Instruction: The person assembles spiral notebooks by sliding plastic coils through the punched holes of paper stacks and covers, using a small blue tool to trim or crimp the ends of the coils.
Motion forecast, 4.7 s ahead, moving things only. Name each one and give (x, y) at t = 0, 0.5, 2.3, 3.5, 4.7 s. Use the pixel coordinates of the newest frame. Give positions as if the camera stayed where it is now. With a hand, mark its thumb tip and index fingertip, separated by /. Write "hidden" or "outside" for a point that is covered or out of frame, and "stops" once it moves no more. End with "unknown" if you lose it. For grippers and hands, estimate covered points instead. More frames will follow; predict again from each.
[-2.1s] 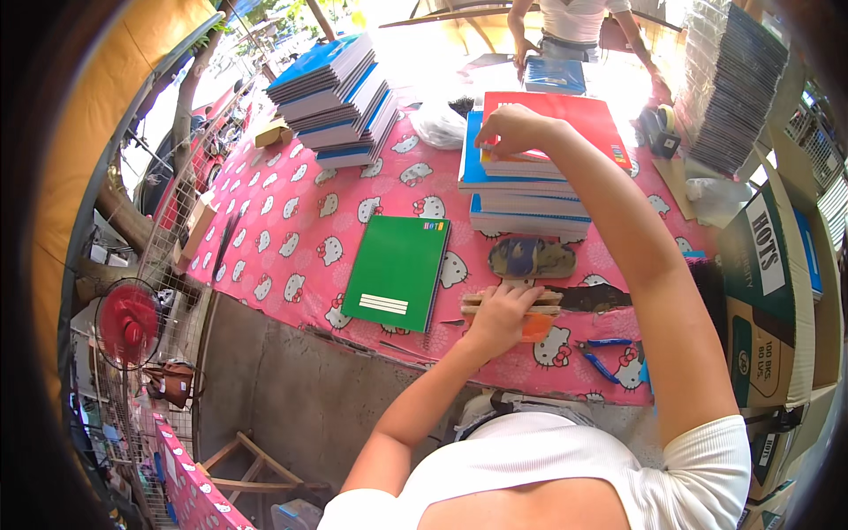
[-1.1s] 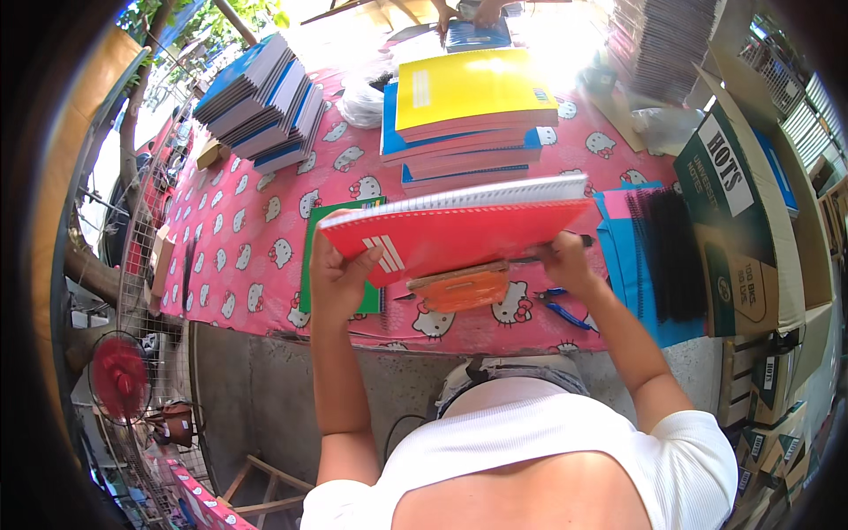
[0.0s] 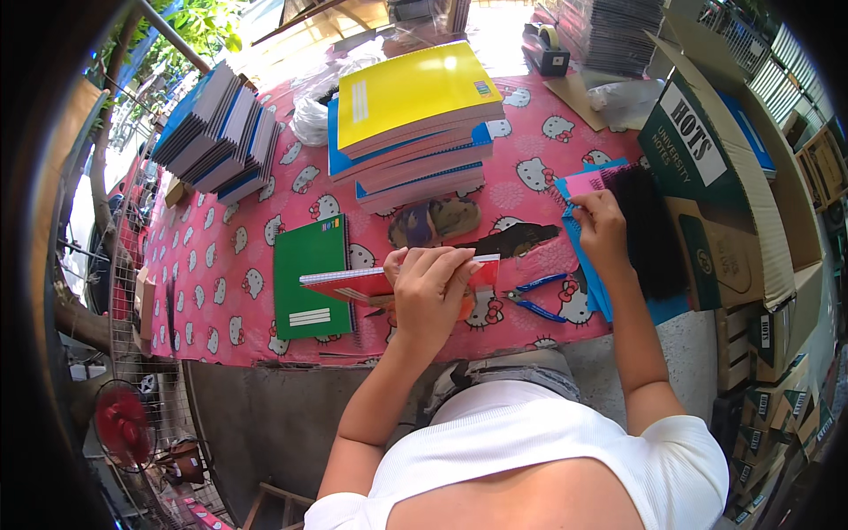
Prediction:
red notebook: (391, 281) (390, 286) (396, 288) (403, 283) (447, 280)
blue camouflage sandal: (433, 220) (433, 220) (433, 220) (543, 220) (480, 236)
black spiral coil: (583, 212) (553, 240) (533, 271) (528, 269) (533, 264)
left hand: (474, 262)/(469, 252) (476, 278)/(467, 265) (471, 291)/(466, 274) (462, 281)/(440, 258) (439, 284)/(416, 274)
right hand: (576, 213)/(571, 198) (528, 279)/(514, 237) (487, 284)/(493, 268) (510, 255)/(489, 229) (501, 244)/(483, 221)

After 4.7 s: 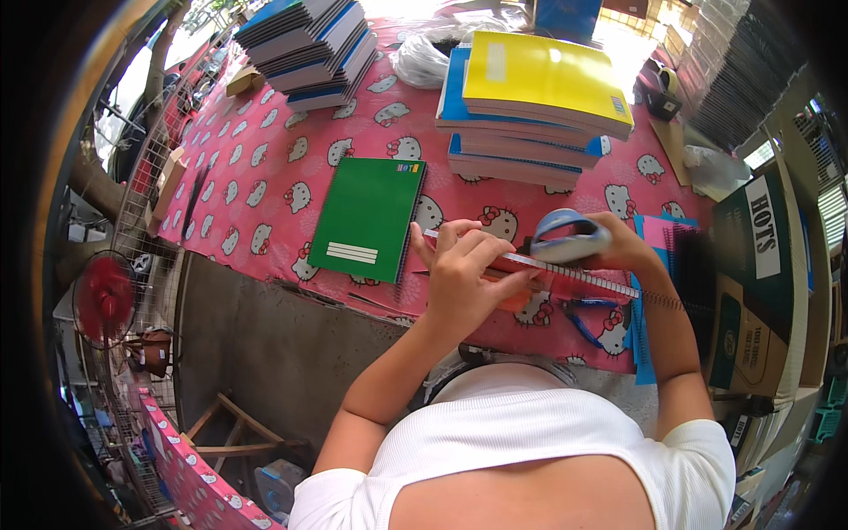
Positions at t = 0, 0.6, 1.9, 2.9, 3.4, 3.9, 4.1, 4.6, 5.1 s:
red notebook: (530, 269) (538, 263) (533, 259) (606, 258) (435, 198) (359, 224) stops
blue camouflage sandal: (567, 238) (597, 205) (511, 210) stops
orange wooden notebook holder: (511, 291) (511, 291) (511, 291) (511, 291) (511, 291) (511, 291) (511, 291) (508, 273) (509, 271)
black spiral coil: (603, 284) (570, 258) (548, 236) (607, 242) (427, 149) (399, 229) stops
left hand: (519, 270)/(503, 252) (500, 255)/(478, 226) (452, 215)/(448, 204) (548, 265)/(551, 255) (242, 221)/(247, 212) (409, 176)/(394, 143) (437, 212)/(415, 174) (481, 282)/(509, 246) (486, 276)/(515, 244)
right hand: (582, 253)/(571, 225) (563, 244)/(551, 212) (581, 335)/(588, 312) (560, 322)/(579, 289) (578, 317)/(591, 300) (618, 101)/(632, 121) (612, 103)/(624, 120) (533, 90)/(532, 59) (486, 92)/(463, 88)

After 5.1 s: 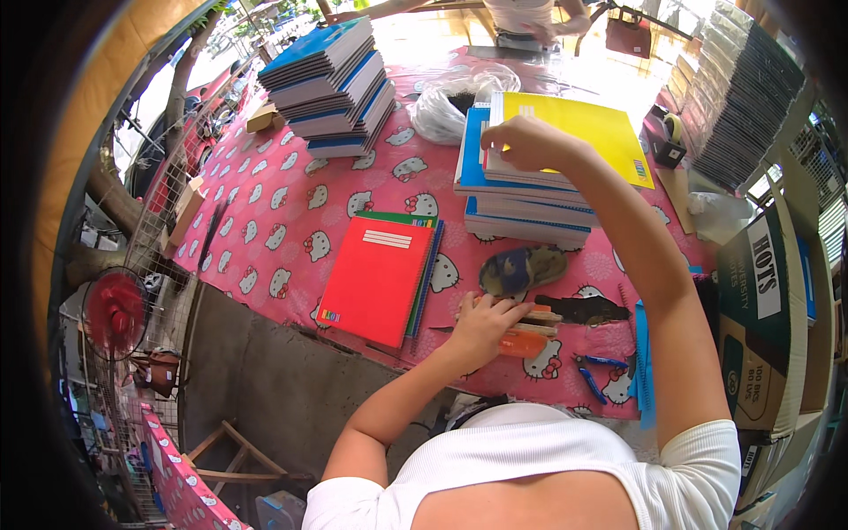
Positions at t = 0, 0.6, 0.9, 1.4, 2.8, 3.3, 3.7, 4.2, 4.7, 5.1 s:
yellow notebook: (572, 136) (574, 136) (574, 136) (571, 119) (508, 300) (501, 308) stops
orange wooden notebook holder: (522, 333) (523, 331) (523, 330) (539, 335) stops
black spiral coil: hidden hidden hidden hidden hidden (636, 291) (628, 309) (612, 345) (608, 336) (606, 334)
left hand: (499, 332)/(528, 303) (495, 328)/(529, 303) (495, 329)/(528, 303) (480, 106)/(494, 118) (447, 290)/(422, 253) (581, 333)/(588, 303) (575, 331)/(578, 317) (573, 343)/(572, 329) (563, 333)/(567, 317) (564, 335)/(568, 319)
right hand: (504, 157)/(482, 151) (504, 168)/(490, 159) (503, 165)/(492, 160) (518, 142)/(495, 131) (553, 333)/(555, 316) (625, 305)/(629, 292) (590, 373)/(589, 318) (602, 346)/(599, 331) (598, 342)/(608, 322) (594, 343)/(601, 320)

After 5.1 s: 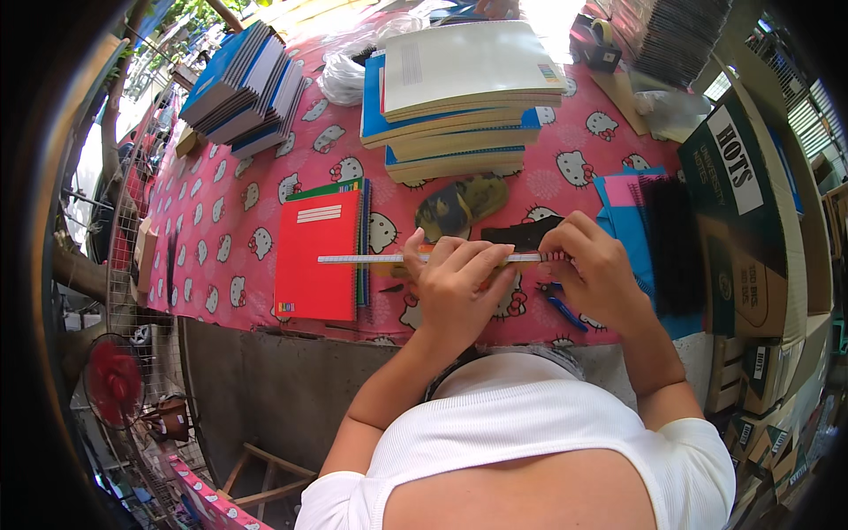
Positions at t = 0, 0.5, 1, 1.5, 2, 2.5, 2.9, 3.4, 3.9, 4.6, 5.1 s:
yellow notebook: (424, 260) (422, 258) (424, 267) (420, 255) (435, 269) (438, 258) (438, 257) (447, 256) (455, 260) (434, 260) (448, 250)
blue camouflage sandal: (461, 204) (461, 204) (461, 204) (461, 204) (454, 205) (609, 193) (532, 183) (508, 181) (424, 215) (402, 208) (441, 208)
black spiral coil: (556, 257) (544, 257) (559, 254) (550, 245) (570, 267) (572, 258) (555, 248) (532, 238) (497, 247) (440, 255) (446, 232)
left hand: (509, 268)/(508, 249) (510, 263)/(507, 238) (503, 264)/(502, 232) (502, 261)/(493, 227) (494, 274)/(476, 256) (487, 258)/(473, 247) (471, 263)/(450, 236) (420, 259)/(390, 244) (404, 253)/(369, 238) (349, 255)/(329, 234) (338, 234)/(341, 222)
right hand: (546, 270)/(546, 242) (527, 258)/(536, 240) (522, 252)/(530, 240) (521, 255)/(529, 244) (487, 218)/(474, 191) (557, 223)/(548, 176) (541, 226)/(523, 199) (492, 231)/(466, 195) (459, 215)/(436, 187) (439, 218)/(416, 188) (562, 322)/(567, 290)

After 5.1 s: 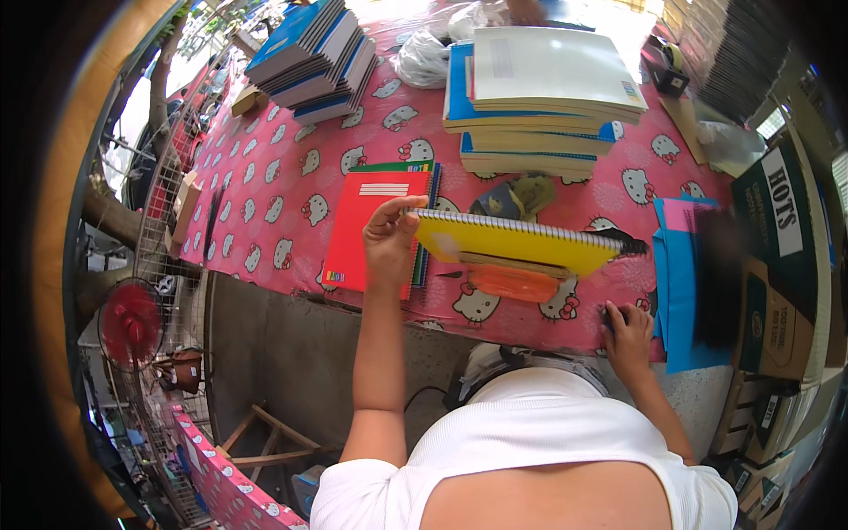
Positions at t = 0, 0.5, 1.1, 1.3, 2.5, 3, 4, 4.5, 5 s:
yellow notebook: (517, 244) (576, 236) (515, 221) (360, 207) (386, 213) stops
white notebook: (554, 69) (554, 69) (554, 69) (554, 69) (554, 69) (556, 56) (522, 220) (520, 241) (516, 250)
blue cutting pliers: (608, 319) (593, 291) (591, 300) (613, 316) stops
black spiral coil: (519, 225) (591, 223) (517, 179) (292, 190) (343, 214) stops
left hand: (411, 211)/(414, 199) (543, 232)/(541, 211) (414, 214)/(402, 209) (281, 253)/(286, 258) (300, 263)/(303, 262) (427, 123)/(452, 131) (449, 245)/(429, 210) (432, 253)/(406, 225) (464, 261)/(428, 232)
right hand: (604, 332)/(614, 302) (578, 309)/(602, 270) (578, 308)/(582, 283) (593, 282)/(603, 265) (437, 155)/(424, 128) (492, 81)/(484, 75) (594, 252)/(598, 232) (587, 255)/(588, 238) (571, 276)/(584, 239)

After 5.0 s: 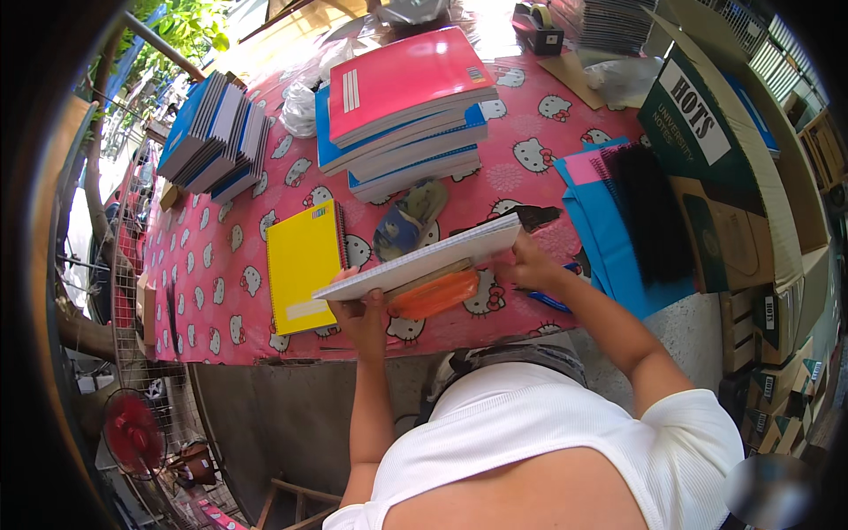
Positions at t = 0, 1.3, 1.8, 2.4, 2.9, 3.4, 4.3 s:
white notebook: (424, 262) (406, 266) (406, 271) (414, 282) (416, 281) (409, 279) (430, 274)
blue camouflage sandal: (409, 219) (409, 219) (409, 219) (409, 219) (415, 199) (503, 191) (451, 219)
black spiral coil: hidden (542, 235) (530, 248) (524, 256) (547, 251) (534, 250) (507, 254)
left hand: (377, 290)/(339, 273) (484, 255)/(474, 241) (480, 264)/(476, 243) (494, 270)/(484, 248) (482, 276)/(460, 258) (473, 273)/(446, 251) (406, 283)/(379, 270)
right hand: (484, 269)/(486, 229) (532, 238)/(528, 217) (523, 247)/(521, 238) (510, 252)/(509, 234) (451, 214)/(438, 186) (519, 220)/(494, 193) (461, 232)/(428, 201)

